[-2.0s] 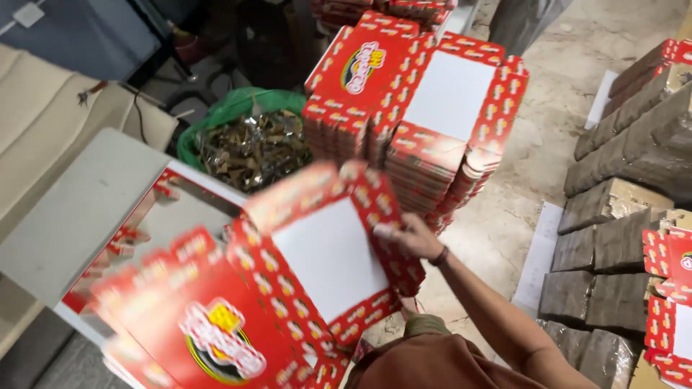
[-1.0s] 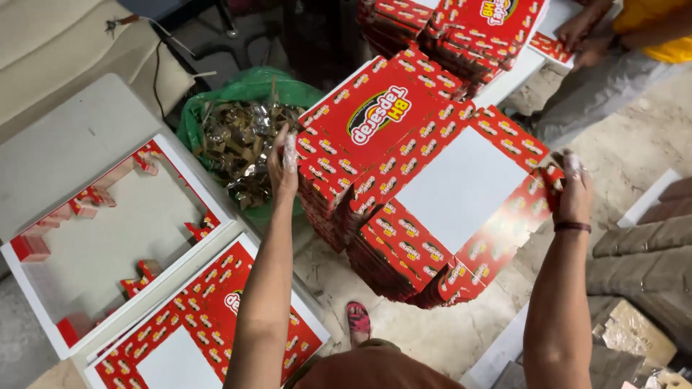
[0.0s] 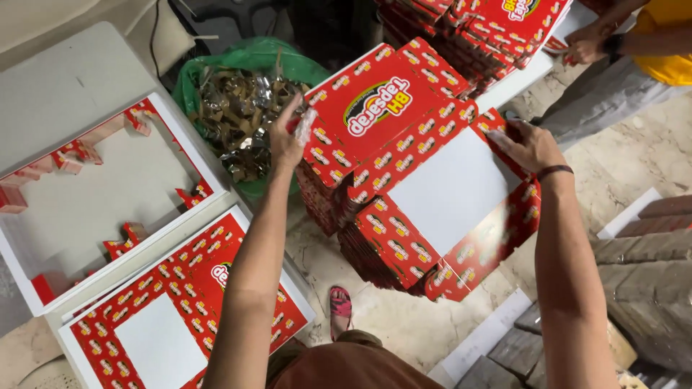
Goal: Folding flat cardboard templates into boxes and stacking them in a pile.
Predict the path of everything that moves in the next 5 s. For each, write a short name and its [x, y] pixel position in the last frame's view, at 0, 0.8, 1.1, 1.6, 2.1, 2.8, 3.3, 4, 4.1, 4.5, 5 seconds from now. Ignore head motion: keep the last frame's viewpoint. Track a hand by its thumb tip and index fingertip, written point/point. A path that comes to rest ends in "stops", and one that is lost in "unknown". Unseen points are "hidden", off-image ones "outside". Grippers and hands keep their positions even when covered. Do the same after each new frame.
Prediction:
red die-cut box template: [411, 168] [380, 212] [380, 212] [380, 212] [380, 212] [380, 212] [380, 212] [380, 212] [380, 212] [380, 212] hidden
red die-cut box template: [189, 319] [193, 322] [177, 325] [155, 333] [151, 330] [173, 340] [177, 332] [176, 326] [167, 321] [172, 345] [163, 335]
left hand: [310, 119]/[298, 97] outside outside outside outside outside [276, 346]/[278, 315] [247, 288]/[236, 257] [232, 266]/[211, 235] [246, 293]/[246, 267] [257, 294]/[264, 287]
right hand: [494, 136]/[508, 126] [314, 300]/[322, 290] [299, 294]/[307, 290] [291, 305]/[307, 294] [283, 305]/[303, 296] [274, 347]/[287, 353] [289, 329]/[309, 330] [292, 295]/[301, 291] [292, 272]/[300, 256] [252, 257]/[275, 260] [206, 286]/[215, 276]

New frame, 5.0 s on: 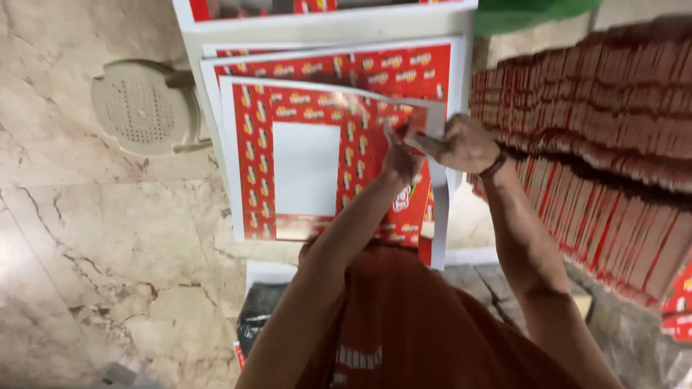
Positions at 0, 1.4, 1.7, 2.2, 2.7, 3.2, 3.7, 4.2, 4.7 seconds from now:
red die-cut box template: [337, 168] [347, 174] [349, 175] [356, 173] [359, 175] [355, 175] [346, 189] [344, 191] [366, 184]
left hand: [412, 164]/[416, 158] [356, 231]/[390, 202] [371, 224]/[402, 197] [352, 228]/[388, 200] [349, 216]/[386, 202] [332, 210]/[373, 201] [286, 222]/[329, 212] [267, 200]/[314, 180] [290, 175]/[314, 148]
right hand: [413, 152]/[431, 148] [377, 237]/[367, 235] [375, 234]/[363, 243] [370, 232]/[362, 245] [373, 234]/[370, 237] [376, 241]/[370, 241] [279, 250]/[282, 260] [261, 256]/[267, 245] [265, 256]/[262, 256]

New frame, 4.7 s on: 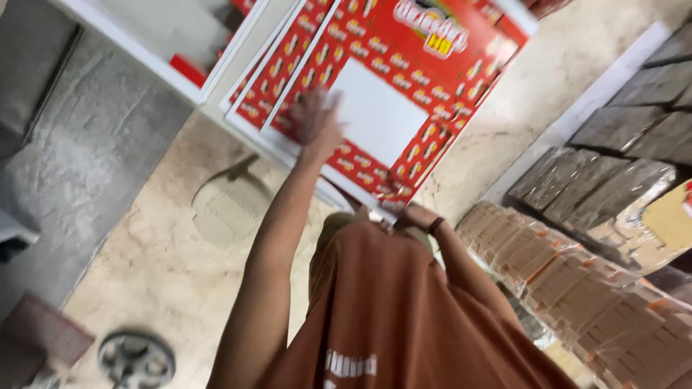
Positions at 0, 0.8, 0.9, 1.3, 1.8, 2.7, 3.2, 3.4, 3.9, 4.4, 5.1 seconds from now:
red die-cut box template: [400, 76] [384, 153] [393, 160] [403, 153] [364, 98] [343, 93] [361, 81] [357, 86] [360, 82] [378, 89] [372, 102]
left hand: [341, 134]/[339, 95] [388, 244]/[389, 243] [424, 237]/[431, 236] [490, 212]/[489, 222] [451, 128]/[442, 100] [459, 82]/[433, 33] [462, 74]/[438, 32] [454, 93]/[440, 36] [439, 87]/[439, 51] [414, 136]/[397, 89] [399, 136]/[395, 84]
right hand: [378, 205]/[378, 213] [493, 169]/[494, 173] [532, 121]/[505, 131] [483, 181]/[481, 185] [475, 80]/[496, 85] [486, 64]/[475, 82] [485, 59]/[487, 79] [473, 71]/[476, 78] [483, 78]/[484, 76] [490, 58]/[491, 83] [416, 142]/[419, 165]

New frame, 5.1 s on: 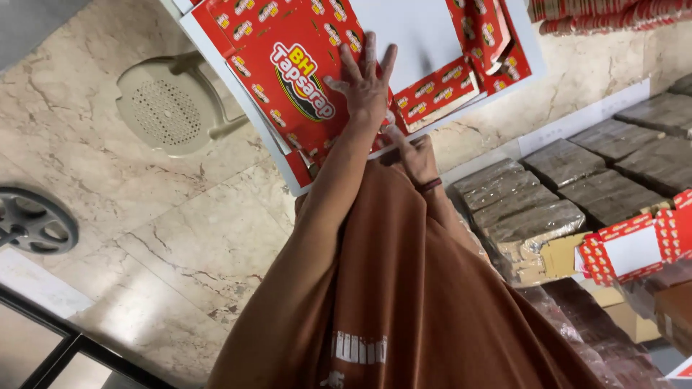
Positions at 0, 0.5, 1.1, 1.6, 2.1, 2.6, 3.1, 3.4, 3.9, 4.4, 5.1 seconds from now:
red die-cut box template: [357, 59] [357, 52] [356, 31] [353, 36] [361, 41] [357, 36] stops
white and red cardboard offcut frame: hidden hidden [357, 31] [353, 23] [369, 32] outside [368, 39] outside outside outside outside
left hand: [374, 107]/[391, 46] [311, 111]/[274, 95] [288, 139]/[268, 140] [263, 143]/[241, 139] [280, 139]/[259, 136] [198, 150]/[149, 164] [296, 136]/[278, 137] [275, 133]/[249, 134] outside outside outside
right hand: [386, 128]/[380, 152] [427, 141]/[431, 138] [486, 14]/outside outside [506, 4]/outside outside [507, 3]/outside outside outside outside outside

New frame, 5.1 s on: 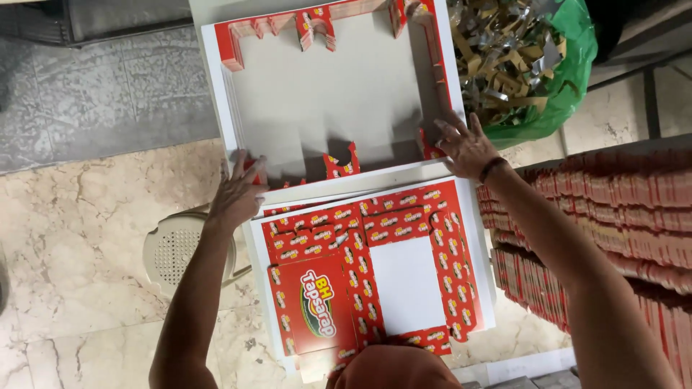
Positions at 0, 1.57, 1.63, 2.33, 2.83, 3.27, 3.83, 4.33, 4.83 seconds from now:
red die-cut box template: [370, 286] [521, 343] [627, 315] outside outside outside hidden hidden hidden
white and red cardboard offcut frame: [335, 92] [321, 169] stops
red printed sheet with white border: hidden [345, 258] [345, 258] [345, 258] [345, 258] [345, 258] [359, 253] [375, 259] [369, 268]
left hand: [263, 200]/[269, 193] [416, 351]/[393, 309] [477, 352]/[453, 310] outside outside outside [293, 272]/[263, 249] [292, 234]/[279, 220] [285, 230]/[268, 222]
right hand: [445, 161]/[439, 145] outside outside outside outside unknown

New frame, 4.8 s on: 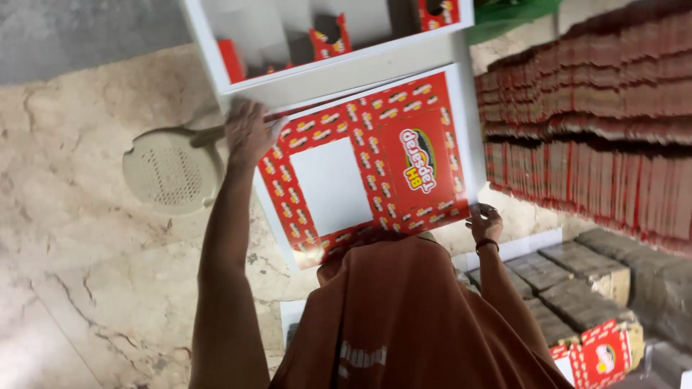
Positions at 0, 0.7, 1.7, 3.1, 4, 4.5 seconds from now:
red printed sheet with white border: [368, 168] [357, 167] [356, 160] [355, 158] [369, 167] [354, 161]
left hand: [284, 122]/[265, 114] [343, 118]/[328, 90] [375, 98]/[373, 88] [378, 102]/[375, 87] [390, 108]/[400, 96] [439, 208]/[453, 182]
right hand: [473, 204]/[476, 204] [471, 195]/[473, 192] [463, 197]/[474, 194] [465, 199]/[474, 195] [469, 213]/[471, 210] [462, 194]/[468, 202]

